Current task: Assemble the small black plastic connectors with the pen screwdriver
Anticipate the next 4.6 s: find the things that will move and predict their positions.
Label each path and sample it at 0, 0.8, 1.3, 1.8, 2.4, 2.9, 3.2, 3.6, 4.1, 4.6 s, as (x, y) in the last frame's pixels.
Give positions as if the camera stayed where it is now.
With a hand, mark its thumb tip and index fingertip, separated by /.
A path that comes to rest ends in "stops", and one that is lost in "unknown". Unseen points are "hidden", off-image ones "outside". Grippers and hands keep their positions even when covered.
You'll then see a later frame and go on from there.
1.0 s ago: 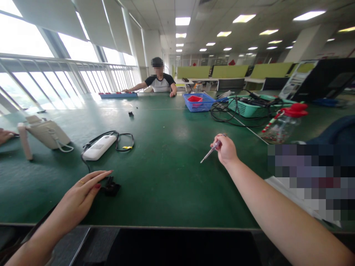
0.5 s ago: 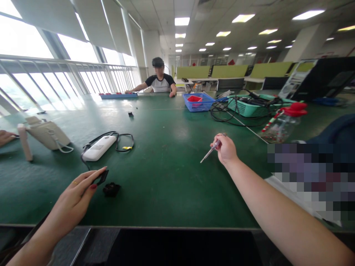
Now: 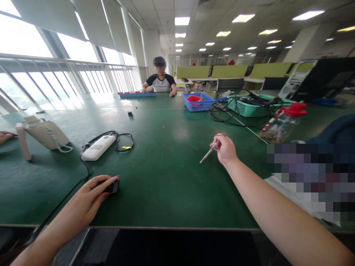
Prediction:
black plastic connector frame: (113, 186) (111, 187) (109, 187) (109, 189) (107, 190) (110, 190) (107, 191) (106, 192) (104, 192) (107, 192)
black plastic connector body: (111, 189) (111, 188) (109, 188) (109, 190) (107, 191) (108, 190) (105, 190) (104, 191) (102, 192) (106, 192)
left hand: (106, 192)/(118, 176) (108, 191)/(117, 177) (106, 192)/(113, 173) (102, 191)/(114, 176) (100, 190)/(113, 179) (104, 192)/(116, 179) (101, 192)/(115, 180) (99, 192)/(113, 181) (95, 192)/(111, 183) (100, 193)/(115, 184)

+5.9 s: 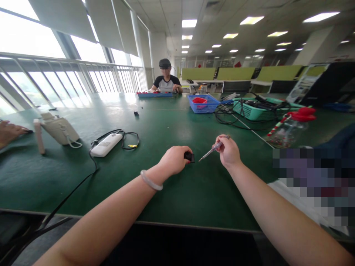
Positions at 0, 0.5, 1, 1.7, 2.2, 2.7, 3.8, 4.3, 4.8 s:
pen screwdriver: (212, 151) (207, 148) (200, 157) (195, 167) (205, 150) (207, 149) (207, 149) (214, 149) (207, 150)
left hand: (188, 161)/(193, 155) (191, 161)/(192, 149) (191, 159)/(192, 152) (188, 157)/(189, 150) (188, 157)/(188, 149) (188, 157)/(188, 149) (192, 162)/(194, 153) (189, 158)/(191, 150) (190, 160)/(191, 150)
right hand: (218, 138)/(218, 142) (205, 144)/(204, 148) (197, 159)/(194, 157) (190, 168)/(191, 168) (204, 145)/(203, 153) (207, 142)/(206, 152) (211, 137)/(210, 146) (214, 135)/(215, 146) (200, 144)/(203, 156)

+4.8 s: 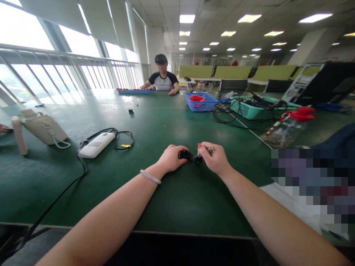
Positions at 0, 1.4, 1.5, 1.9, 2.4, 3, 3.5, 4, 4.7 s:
pen screwdriver: (205, 151) (203, 156) (200, 156) (203, 152) (213, 145) (217, 146) (211, 149) (220, 147) (218, 148)
black plastic connector frame: (184, 154) (184, 155) (184, 155) (184, 155) (181, 148) (178, 154) hidden hidden (114, 177)
black plastic connector body: (187, 156) (187, 157) (187, 157) (187, 158) (186, 157) (186, 157) (189, 160) (188, 191) (115, 191)
small black connector insert: (198, 160) (198, 160) (198, 160) (198, 160) (198, 160) (198, 160) (196, 161) (155, 166) (103, 172)
left hand: (187, 161)/(188, 150) (187, 163)/(189, 152) (188, 164)/(189, 153) (189, 164)/(189, 153) (184, 150)/(186, 144) (178, 152)/(181, 152) (199, 165)/(197, 152) (195, 198)/(197, 190) (105, 174)/(109, 167)
right hand: (198, 145)/(201, 157) (199, 147)/(201, 159) (194, 150)/(196, 160) (199, 144)/(200, 156) (220, 132)/(214, 146) (223, 130)/(218, 144) (214, 133)/(210, 148) (231, 131)/(226, 143) (224, 132)/(221, 145)

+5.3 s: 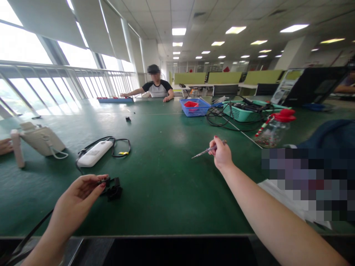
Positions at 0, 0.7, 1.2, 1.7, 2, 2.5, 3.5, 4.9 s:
pen screwdriver: (209, 150) (208, 150) (208, 150) (207, 150) (207, 150) (207, 150) (199, 157) (200, 155)
black plastic connector frame: (113, 183) (114, 183) (111, 185) (108, 181) (113, 197) (123, 196) (179, 161) (180, 161)
black plastic connector body: (114, 193) (114, 193) (114, 193) (114, 193) (111, 199) (120, 196) (181, 162) (181, 162)
small black connector insert: (104, 181) (109, 191) hidden hidden hidden hidden hidden hidden
left hand: (105, 185)/(99, 180) (112, 193)/(112, 185) (103, 191)/(107, 183) (104, 187)/(112, 173) (104, 204)/(118, 188) (119, 201)/(127, 188) (183, 166)/(183, 158) (183, 167)/(182, 158)
right hand: (213, 135)/(212, 147) (212, 135)/(211, 147) (212, 135)/(210, 147) (212, 136)/(210, 147) (211, 136)/(210, 147) (211, 135)/(209, 147) (198, 154)/(198, 161) (199, 151)/(198, 158)

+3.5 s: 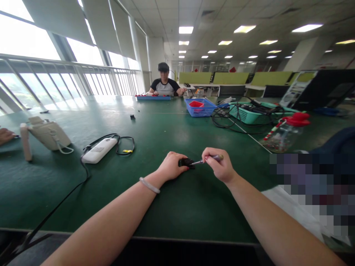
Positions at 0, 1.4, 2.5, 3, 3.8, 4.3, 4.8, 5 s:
small black connector insert: hidden hidden (192, 167) (191, 168) (192, 170) (201, 163) stops
right hand: (206, 156)/(206, 164) (207, 154)/(206, 161) (208, 147)/(208, 151) (208, 148)/(208, 152) (204, 155)/(204, 163) (202, 151)/(200, 157) (203, 153)/(203, 161) (199, 158)/(200, 164)

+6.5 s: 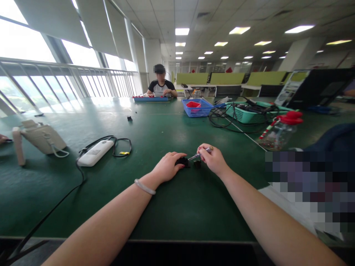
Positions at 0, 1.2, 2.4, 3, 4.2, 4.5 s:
pen screwdriver: (201, 154) (213, 153) (210, 152) stops
black plastic connector frame: (181, 161) (166, 164) (104, 192) (104, 192) (111, 193) (111, 193)
black plastic connector body: (184, 163) hidden (117, 190) stops
small black connector insert: (197, 163) (193, 169) (94, 179) (100, 188) hidden hidden
left hand: (183, 165)/(187, 155) (198, 174)/(198, 163) (103, 180)/(100, 166) (110, 186)/(110, 176) (119, 194)/(117, 181) (119, 194)/(117, 182)
right hand: (199, 148)/(198, 155) (217, 142)/(216, 149) (214, 142)/(213, 149) (213, 143)/(212, 150) stops

